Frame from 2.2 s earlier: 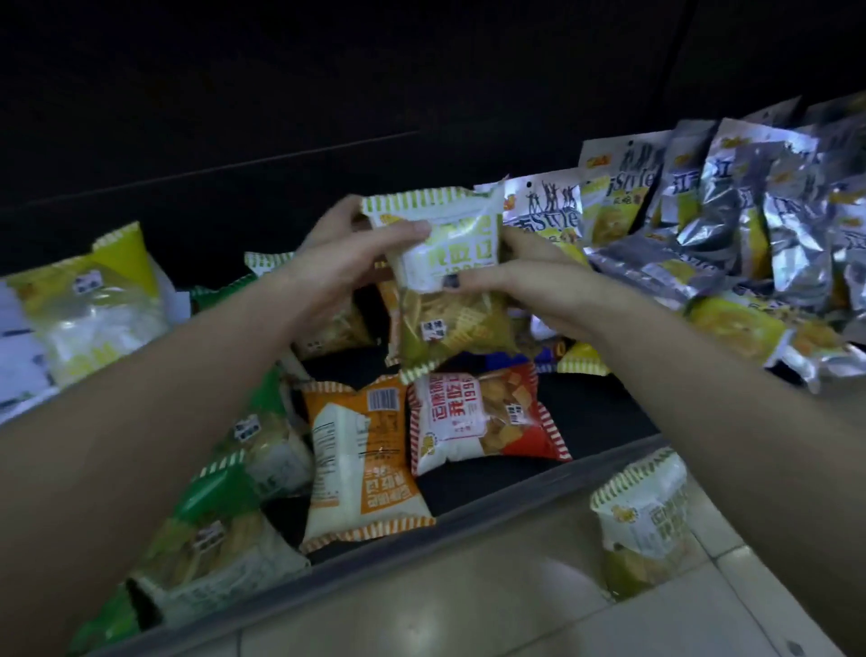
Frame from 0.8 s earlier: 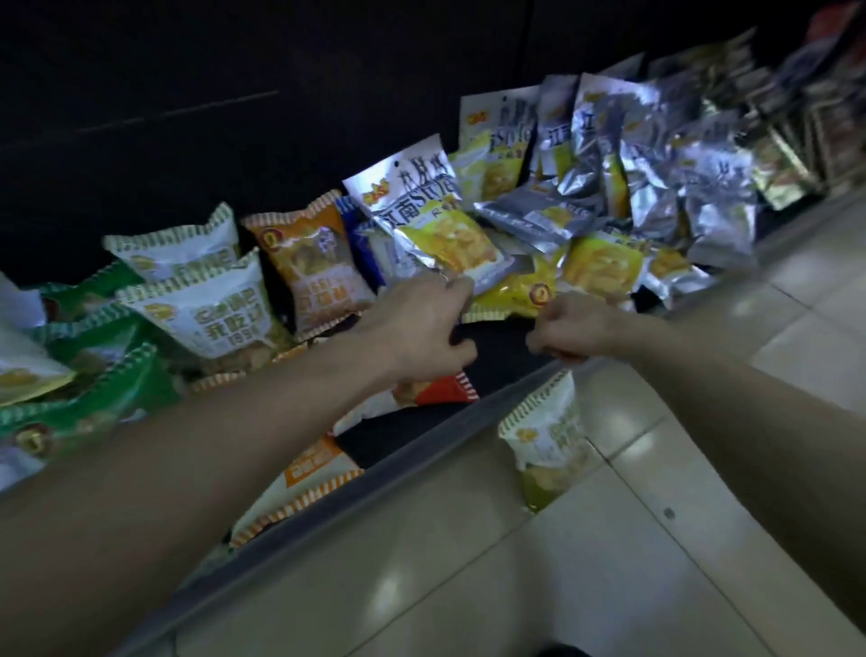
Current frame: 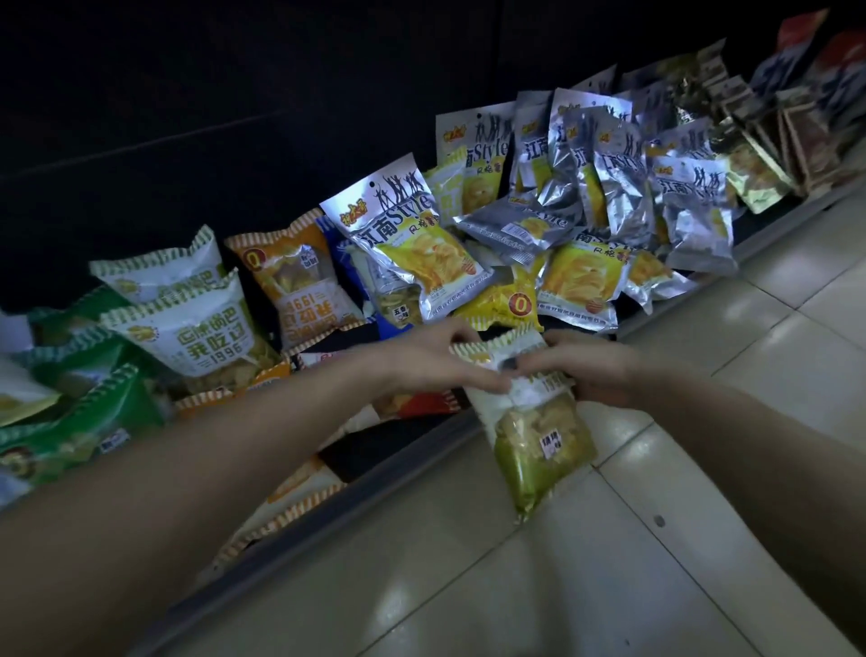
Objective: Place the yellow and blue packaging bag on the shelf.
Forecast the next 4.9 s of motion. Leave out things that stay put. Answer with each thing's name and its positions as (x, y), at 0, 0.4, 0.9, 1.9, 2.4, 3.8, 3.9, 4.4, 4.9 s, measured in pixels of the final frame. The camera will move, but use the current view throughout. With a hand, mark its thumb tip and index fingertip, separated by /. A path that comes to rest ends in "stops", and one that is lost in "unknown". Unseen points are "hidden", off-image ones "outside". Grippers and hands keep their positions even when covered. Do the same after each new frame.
white and olive-green snack bag: (530, 417) (324, 310) (221, 272) (158, 369) (178, 374) (192, 348) stops
orange and white snack bag: (284, 488) (284, 488) (255, 461) (257, 462) (257, 462) (268, 443) (275, 434) (349, 310) (360, 340)
red and white snack bag: (399, 405) (399, 405) (399, 405) (399, 405) (399, 405) (396, 353) (401, 350) (442, 269) (449, 273)
silver and yellow chip bag: (409, 241) (409, 241) (409, 241) (371, 288) (419, 274) (474, 316) stops
left hand: (512, 383)/(486, 346) (299, 277)/(277, 258) (280, 459)/(254, 369) (189, 379)/(174, 320) (213, 393)/(192, 338) (280, 428)/(271, 384) (285, 417)/(277, 374) (359, 276)/(353, 251) (348, 294)/(359, 283)
right hand: (504, 380)/(495, 370) (336, 295)/(333, 281) (253, 272)/(271, 243) (210, 394)/(230, 349) (348, 360)/(349, 302) (347, 343)/(383, 318) (360, 334)/(391, 318) (408, 234)/(444, 235) (418, 236)/(459, 234)

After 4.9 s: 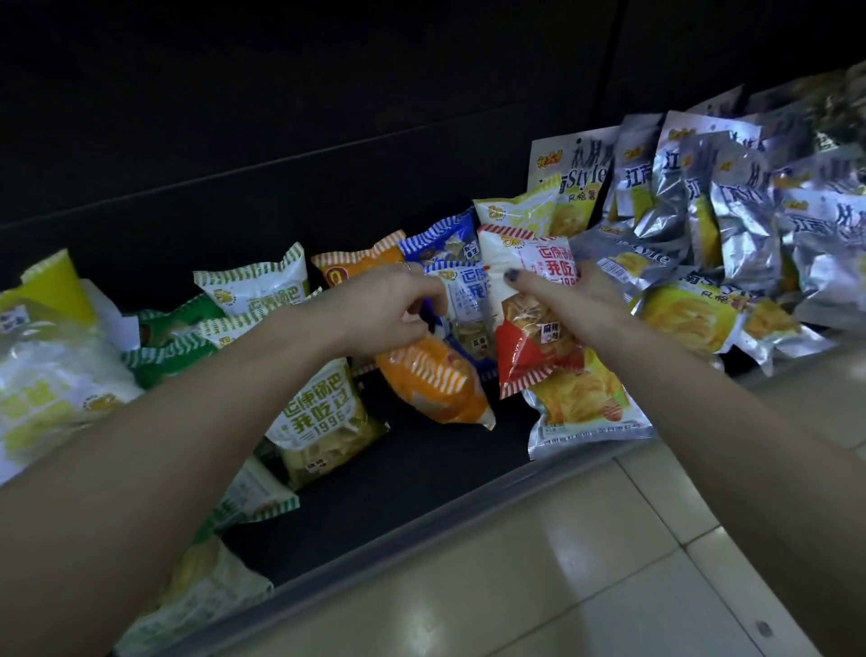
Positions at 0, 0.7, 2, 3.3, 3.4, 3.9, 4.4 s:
white and olive-green snack bag: (321, 417) (321, 417) (321, 417) (267, 460) (272, 459) (249, 422) (294, 455)
orange and white snack bag: (433, 373) (434, 379) (403, 327) (388, 323) stops
red and white snack bag: (533, 309) (512, 326) (491, 339) (429, 417) (423, 416) (410, 421) (405, 420)
left hand: (428, 326)/(440, 315) (443, 389)/(428, 329) (395, 322)/(387, 259) (311, 458)/(291, 373) (305, 456)/(297, 382) (267, 405)/(307, 376) (282, 435)/(301, 391)
right hand: (508, 271)/(549, 268) (483, 287)/(527, 283) (463, 313)/(502, 307) (416, 391)/(501, 342) (415, 390)/(497, 343) (404, 397)/(491, 350) (402, 397)/(487, 356)

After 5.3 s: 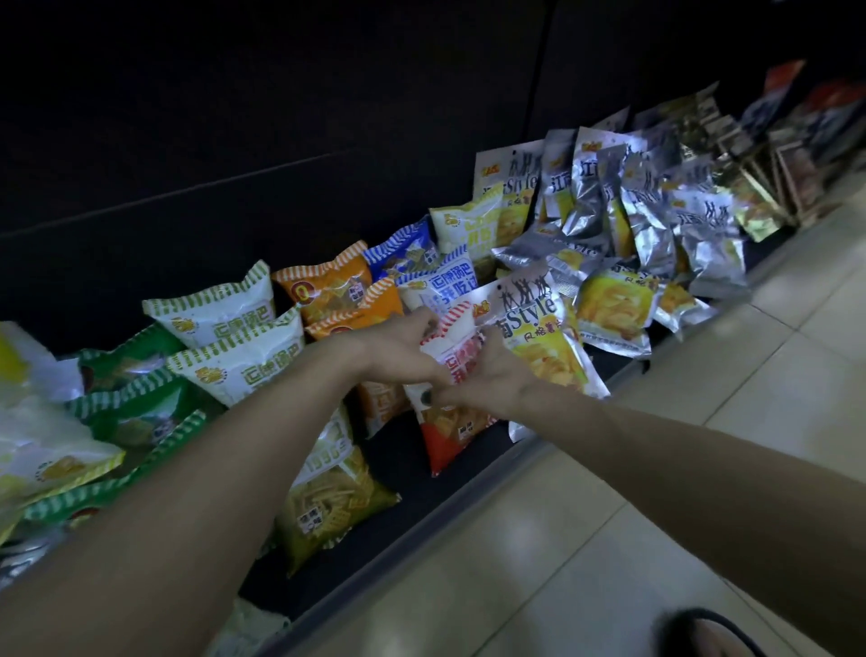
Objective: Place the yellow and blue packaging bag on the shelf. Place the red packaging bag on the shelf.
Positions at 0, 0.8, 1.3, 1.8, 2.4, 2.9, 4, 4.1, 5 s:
red and white snack bag: (451, 386) (462, 404) (469, 416) (466, 403) (467, 382) (357, 354) (422, 319) (439, 313) (464, 316)
silver and yellow chip bag: (539, 339) (532, 346) (565, 322) (563, 307) stops
left hand: (447, 388)/(439, 328) (497, 369)/(457, 294) (500, 384)/(476, 310) (469, 371)/(440, 320) (457, 392)/(404, 338) (340, 308)/(321, 306) (437, 278)/(402, 273) (457, 274)/(421, 267) (475, 294)/(449, 279)
right hand: (430, 396)/(471, 341) (508, 358)/(514, 289) (546, 335)/(541, 279) (485, 375)/(467, 355) (477, 392)/(440, 356) (356, 349)/(337, 318) (476, 315)/(478, 301) (493, 352)/(481, 316) (496, 301)/(481, 278)

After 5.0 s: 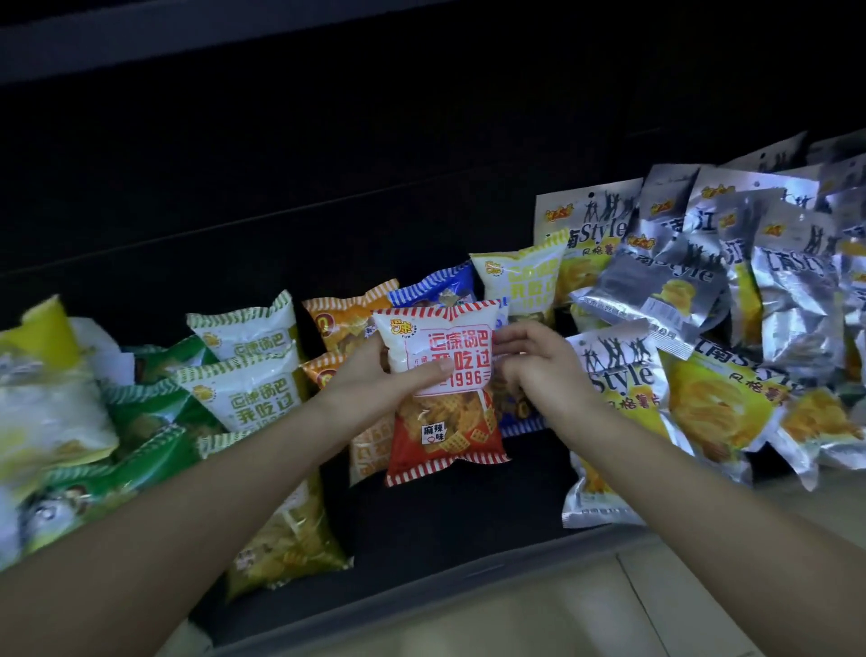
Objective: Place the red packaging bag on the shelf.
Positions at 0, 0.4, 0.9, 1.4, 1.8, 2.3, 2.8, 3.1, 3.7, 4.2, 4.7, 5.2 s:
red and white snack bag: (442, 389) (376, 371) (212, 336) (235, 341) (244, 350) (352, 328) (442, 460) (445, 466) stops
yellow and white snack bag: (43, 393) (43, 393) (43, 393) (61, 390) (39, 373) (177, 289) (404, 286) (463, 307) (532, 272) (522, 252) (515, 250) (567, 271)
left hand: (454, 368)/(435, 343) (342, 322)/(345, 325) (124, 343)/(142, 344) (98, 357)/(17, 297) (47, 366)/outside (210, 292)/(132, 197) (438, 283)/(368, 189) (499, 300)/(423, 221) (532, 210)/(455, 204) (534, 213)/(508, 227) (533, 249)/(488, 230) (576, 279)/(531, 255)
right hand: (502, 375)/(489, 344) (371, 379)/(372, 323) (188, 348)/(202, 304) (202, 348)/(219, 306) (202, 349)/(239, 315) (326, 325)/(347, 296) (441, 476)/(444, 415) (507, 440)/(485, 397) (523, 310)/(527, 277) (529, 314)/(523, 287) (561, 376)/(560, 348) (592, 444)/(571, 419)

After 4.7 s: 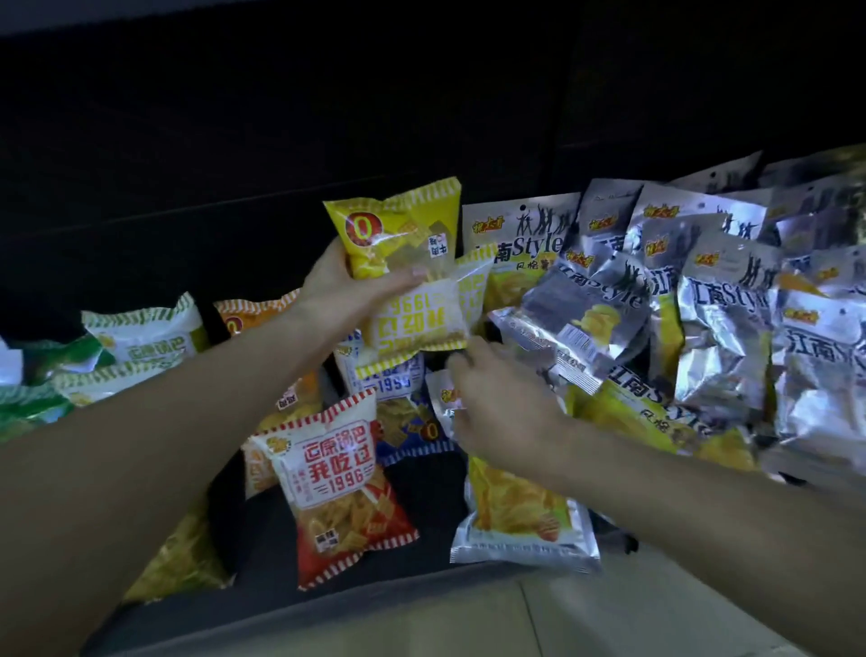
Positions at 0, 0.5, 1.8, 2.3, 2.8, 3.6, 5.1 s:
red and white snack bag: (334, 488) (334, 488) (334, 488) (334, 488) (349, 495) (502, 272) (543, 210)
yellow and white snack bag: (403, 275) (473, 300) (462, 342) (449, 351) (445, 354) (495, 336) (495, 336)
silver and yellow chip bag: (511, 467) (534, 440) (574, 451) stops
silver and yellow chip bag: (518, 248) (518, 248) (518, 248) (518, 248) (518, 248) (552, 225) (676, 174)
left hand: (428, 273)/(393, 245) (483, 304)/(446, 272) (449, 336)/(445, 299) (413, 385)/(375, 324) (356, 479)/(352, 404) (521, 261)/(517, 212) (562, 218)/(548, 165)
right hand: (458, 407)/(460, 377) (495, 475)/(481, 444) (455, 375)/(484, 367) (459, 372)/(486, 375) (466, 395)/(499, 371) (540, 279)/(528, 284) (681, 192)/(711, 93)

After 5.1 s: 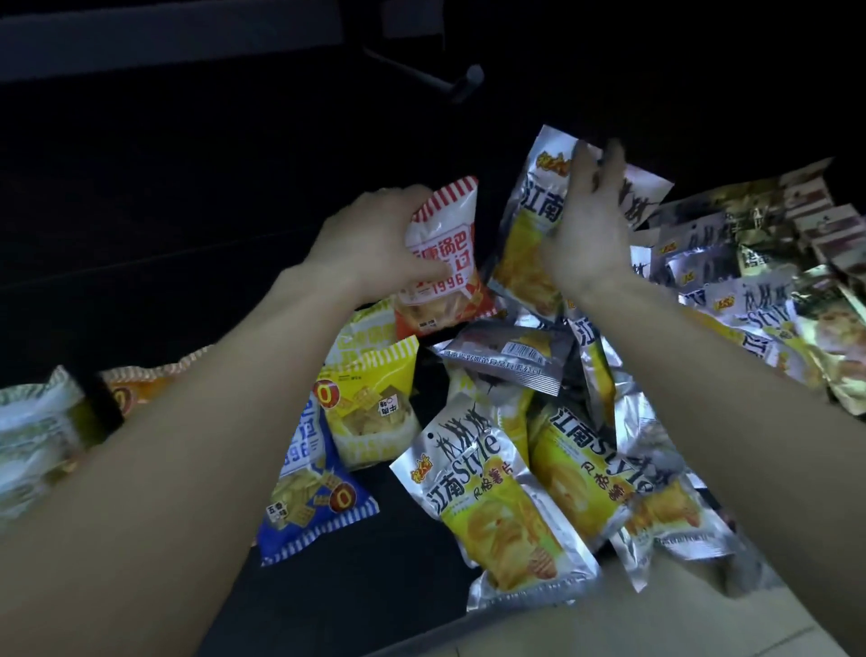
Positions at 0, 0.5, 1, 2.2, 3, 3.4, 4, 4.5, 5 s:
red and white snack bag: (438, 263) (440, 284) (442, 280) (454, 300) (451, 317) (457, 314) (456, 325) (458, 328) (451, 326)
yellow and white snack bag: (371, 404) (371, 404) (372, 399) (330, 378) stops
silver and yellow chip bag: (562, 224) (513, 262) stops
silver chip bag with barcode: (507, 352) (507, 352) (507, 352) (507, 352) (543, 373) (544, 369) (565, 363) (561, 371) (568, 380)
left hand: (453, 273)/(438, 221) (455, 285)/(444, 227) (407, 406)/(386, 305) (433, 323)/(448, 253) (427, 311)/(433, 272) (460, 335)/(475, 280) (457, 331)/(472, 294) (462, 346)/(476, 299) (486, 377)/(481, 370)
right hand: (568, 241)/(581, 151) (439, 312)/(454, 239) (445, 301)/(469, 254) (444, 354)/(445, 329) (459, 395)/(467, 380) (461, 394)/(464, 382) (480, 397)/(490, 390) (502, 380)/(526, 374) (528, 362)/(519, 359)

